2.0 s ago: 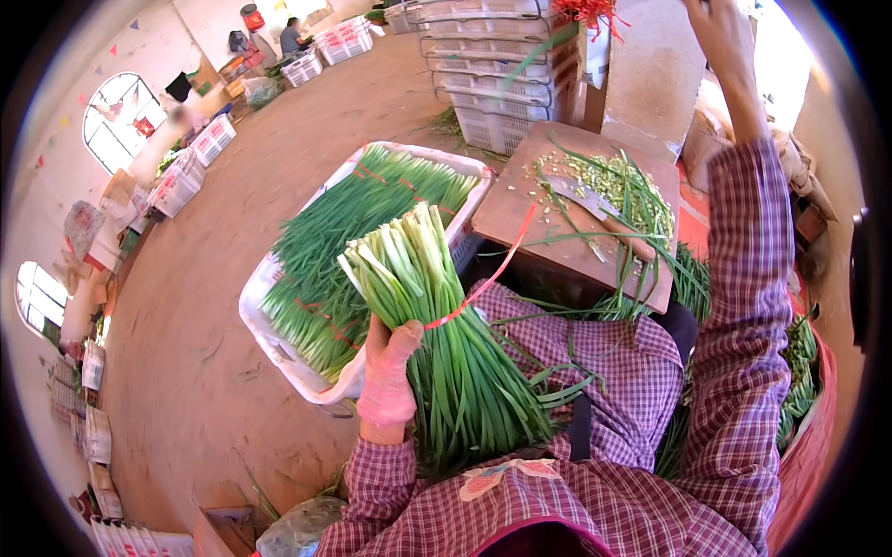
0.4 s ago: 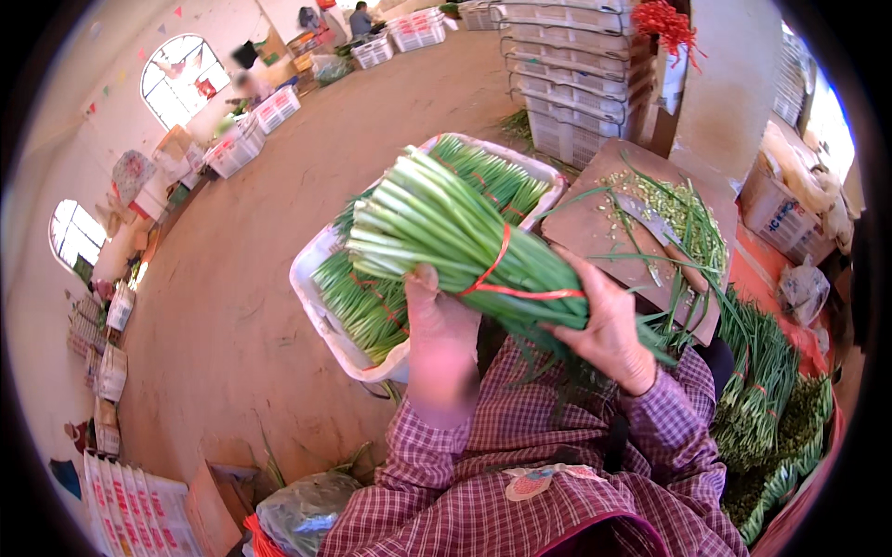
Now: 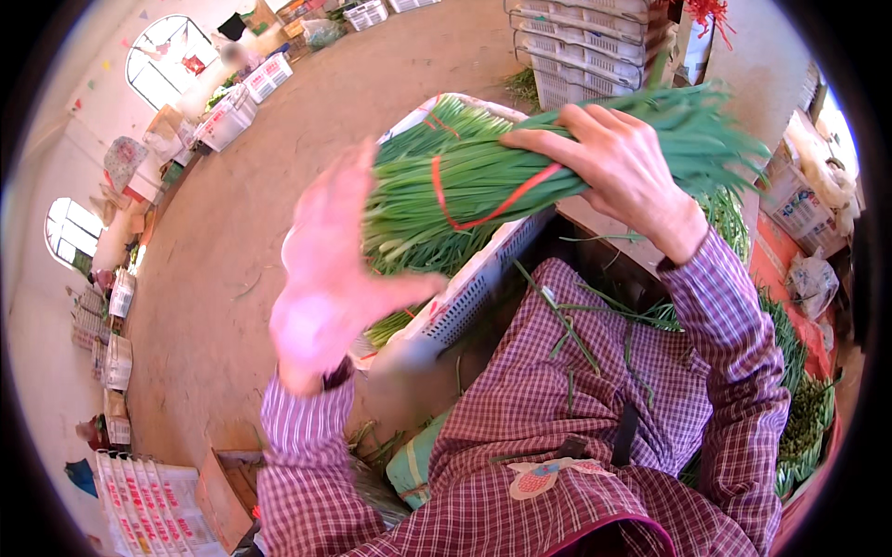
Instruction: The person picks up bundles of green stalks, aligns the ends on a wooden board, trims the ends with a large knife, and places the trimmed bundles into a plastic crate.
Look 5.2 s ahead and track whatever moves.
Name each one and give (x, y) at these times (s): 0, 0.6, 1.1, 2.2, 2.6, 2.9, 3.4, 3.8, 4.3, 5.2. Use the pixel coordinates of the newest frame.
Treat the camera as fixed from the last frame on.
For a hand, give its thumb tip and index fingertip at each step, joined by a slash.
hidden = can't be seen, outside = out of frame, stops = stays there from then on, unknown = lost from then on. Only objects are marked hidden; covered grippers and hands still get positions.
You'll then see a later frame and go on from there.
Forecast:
bundle of green stalks with red tie: (537, 170) (435, 255) (446, 265) (516, 198) (516, 198) (516, 198) (516, 198) (480, 208) (462, 221) (462, 225)
bundle of green stalks with red tie: hidden hidden hidden (734, 297) (703, 307) hidden hidden hidden (754, 356) (688, 201)
left hand: (423, 275)/(379, 160) (390, 321)/(387, 280) (400, 342)/(381, 301) (521, 199)/(507, 174) (565, 249)/(561, 207) (573, 297)/(589, 264) (472, 232)/(456, 197) (457, 209)/(451, 206) (432, 200)/(433, 194) (431, 194)/(438, 191)
right hand: (568, 163)/(518, 130) (453, 268)/(411, 247) (468, 269)/(443, 247) (768, 364)/(774, 361) (684, 335)/(688, 345) (679, 334)/(689, 337) (705, 367)/(703, 372) (722, 367)/(716, 370) (769, 351)/(760, 349) (732, 245)/(737, 195)

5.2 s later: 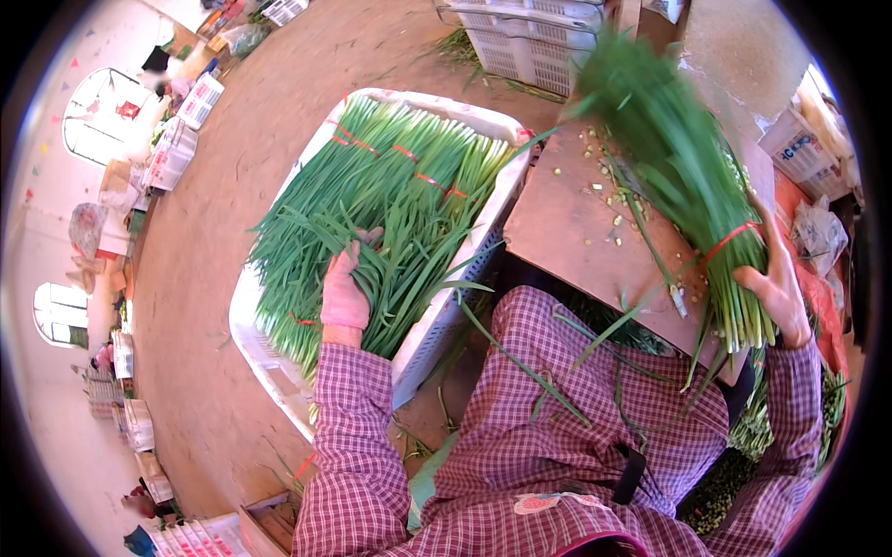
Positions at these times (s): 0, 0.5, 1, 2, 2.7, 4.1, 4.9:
bundle of green stalks with red tie: (393, 285) (392, 292) (392, 304) (410, 285) (381, 310) hidden hidden
bundle of green stalks with red tie: (690, 188) (604, 192) (604, 192) (604, 192) (605, 219) (496, 213) (473, 307)
left hand: (351, 245)/(362, 233) (358, 250)/(365, 235) (353, 249)/(364, 233) (406, 262)/(391, 239) (361, 269)/(335, 217) (503, 338)/(485, 265) (450, 360)/(461, 327)
right hand: (754, 273)/(760, 191) (413, 235)/(411, 226) (398, 257)/(398, 253) (522, 365)/(525, 340) (632, 249)/(623, 204) (581, 317)/(637, 199) (636, 311)/(686, 251)

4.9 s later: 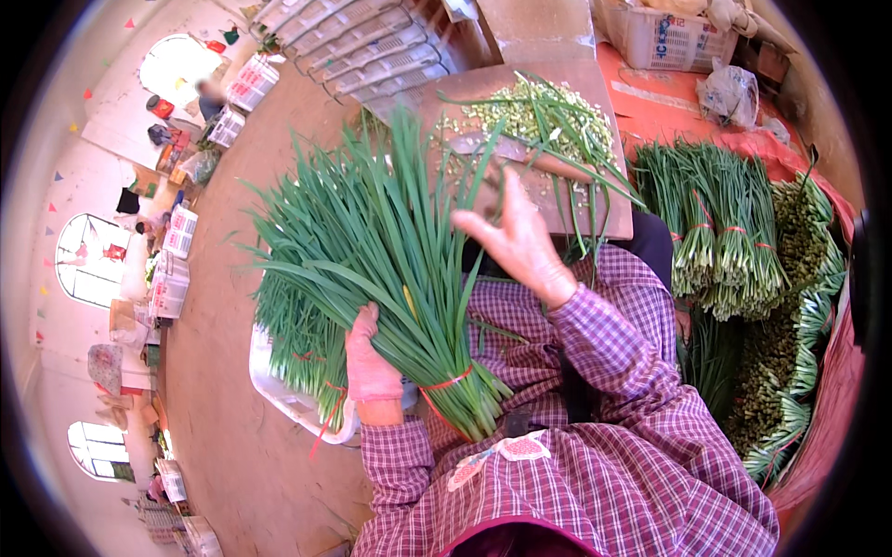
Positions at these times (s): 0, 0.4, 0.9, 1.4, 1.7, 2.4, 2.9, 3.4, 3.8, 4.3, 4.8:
bundle of green stalks with red tie: (397, 285) (391, 285) (391, 283) (407, 305) (405, 301) (399, 294) (400, 296) (407, 296) (406, 288) (399, 294) (451, 236)
left hand: (367, 307)/(372, 288) (370, 301)/(373, 284) (401, 319)/(377, 289) (403, 335)/(394, 312) (407, 332)/(391, 310) (418, 333)/(397, 303) (414, 326)/(395, 301) (411, 314)/(400, 299) (411, 311)/(392, 289) (384, 325)/(381, 321) (378, 333)/(354, 294)
right hand: (458, 219)/(495, 166) (428, 325)/(453, 243) (430, 325)/(443, 253) (481, 315)/(501, 249) (443, 334)/(439, 310) (428, 300)/(436, 289) (430, 311)/(441, 295) (450, 347)/(453, 343) (458, 317)/(463, 256) (425, 279)/(439, 234) (461, 308)/(454, 265)

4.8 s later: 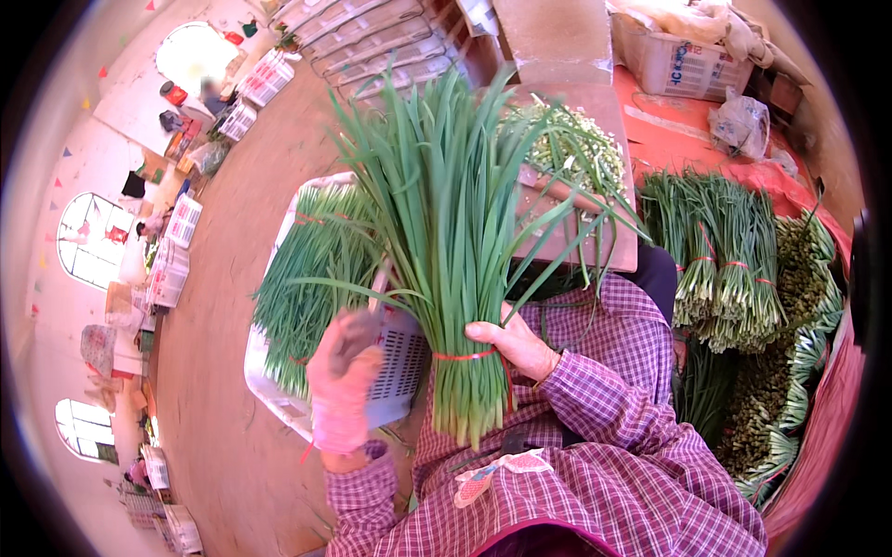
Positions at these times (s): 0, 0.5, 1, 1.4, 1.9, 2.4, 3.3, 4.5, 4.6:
bundle of green stalks with red tie: (453, 258) (395, 306) (395, 295) (335, 312) (348, 254) (355, 249) (411, 227) (417, 237) (417, 237)
large knife with wooden handle: (541, 182) (541, 182) (541, 182) (541, 182) (527, 175) (471, 217) (531, 147) (540, 172) (539, 172)
left hand: (377, 354)/(355, 312) (377, 328)/(389, 309) (358, 325)/(364, 306) (369, 323)/(373, 295) (317, 274)/(361, 244) (326, 272)/(366, 246) (434, 208)/(395, 166) (470, 163)/(468, 167) (462, 162)/(461, 166)
right hand: (460, 333)/(455, 288) (438, 350)/(431, 304) (416, 289)/(413, 261) (324, 288)/(322, 221) (562, 199)/(563, 177) (499, 233)/(510, 226) (559, 204)/(568, 182) (562, 231)/(571, 209) (562, 231)/(571, 209)

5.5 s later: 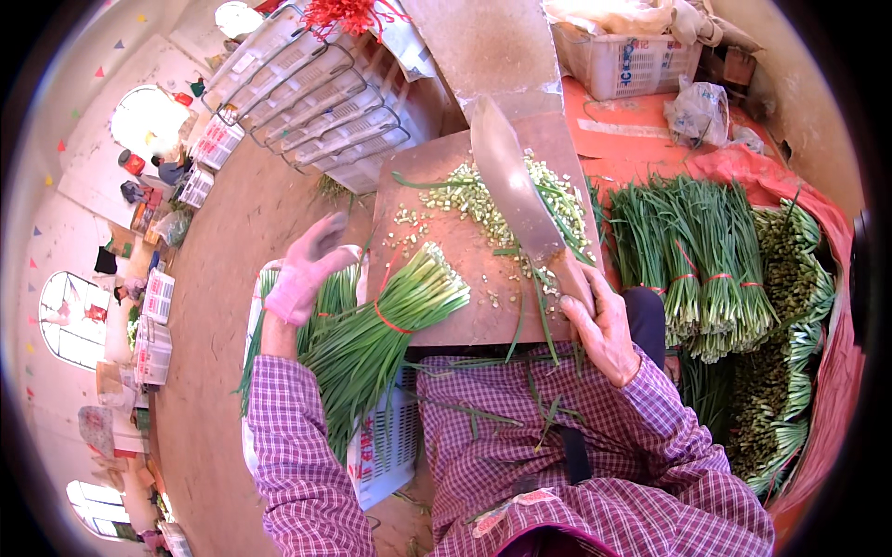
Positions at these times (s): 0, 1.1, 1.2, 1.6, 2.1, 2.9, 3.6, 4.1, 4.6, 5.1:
bundle of green stalks with red tie: (365, 341) (347, 348) (350, 350) (351, 348) (357, 349) (362, 347) (362, 345) (353, 354) (350, 362) (313, 378)
large knife with wooden handle: (530, 216) (476, 260) (467, 256) (470, 285) (471, 276) (470, 275) (462, 283) (466, 210) (471, 239) (471, 239)
left hand: (345, 260)/(333, 225) (445, 307)/(407, 247) (447, 304)/(407, 249) (452, 308)/(409, 256) (452, 307)/(413, 261) (451, 307)/(415, 264) (447, 310)/(406, 262) (448, 302)/(403, 252) (433, 362)/(444, 352) (357, 379)/(363, 351)
right hand: (558, 303)/(565, 264) (517, 333)/(521, 299) (515, 332)/(519, 299) (512, 337)/(516, 310) (518, 334)/(528, 315) (494, 303)/(507, 291) (489, 316)/(500, 308) (498, 225)/(497, 217) (411, 339)/(363, 299) (387, 391)/(368, 312)

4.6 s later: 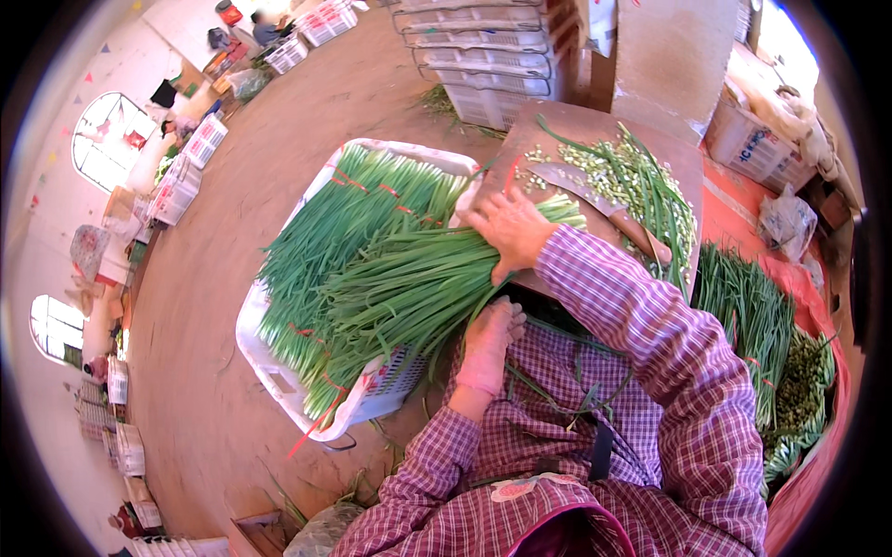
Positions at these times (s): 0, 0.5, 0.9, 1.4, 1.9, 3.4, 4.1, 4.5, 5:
bundle of green stalks with red tie: (439, 265) (415, 256) (397, 251) (449, 259) (417, 259) (310, 216) (294, 241) (298, 232) (280, 255)
left hand: (506, 303)/(513, 300) (443, 284)/(451, 260) (390, 305)/(381, 275) (401, 312)/(389, 256) (413, 316)/(414, 266) (296, 275)/(356, 227) (299, 268)/(334, 251) (323, 271)/(352, 258) (292, 272)/(316, 259)
right hand: (497, 271)/(470, 211) (472, 310)/(490, 223) (424, 279)/(430, 235) (480, 249)/(470, 232) (447, 211)/(433, 198) (421, 362)/(399, 249) (527, 280)/(543, 268) (422, 301)/(437, 284) (546, 327)/(556, 319)

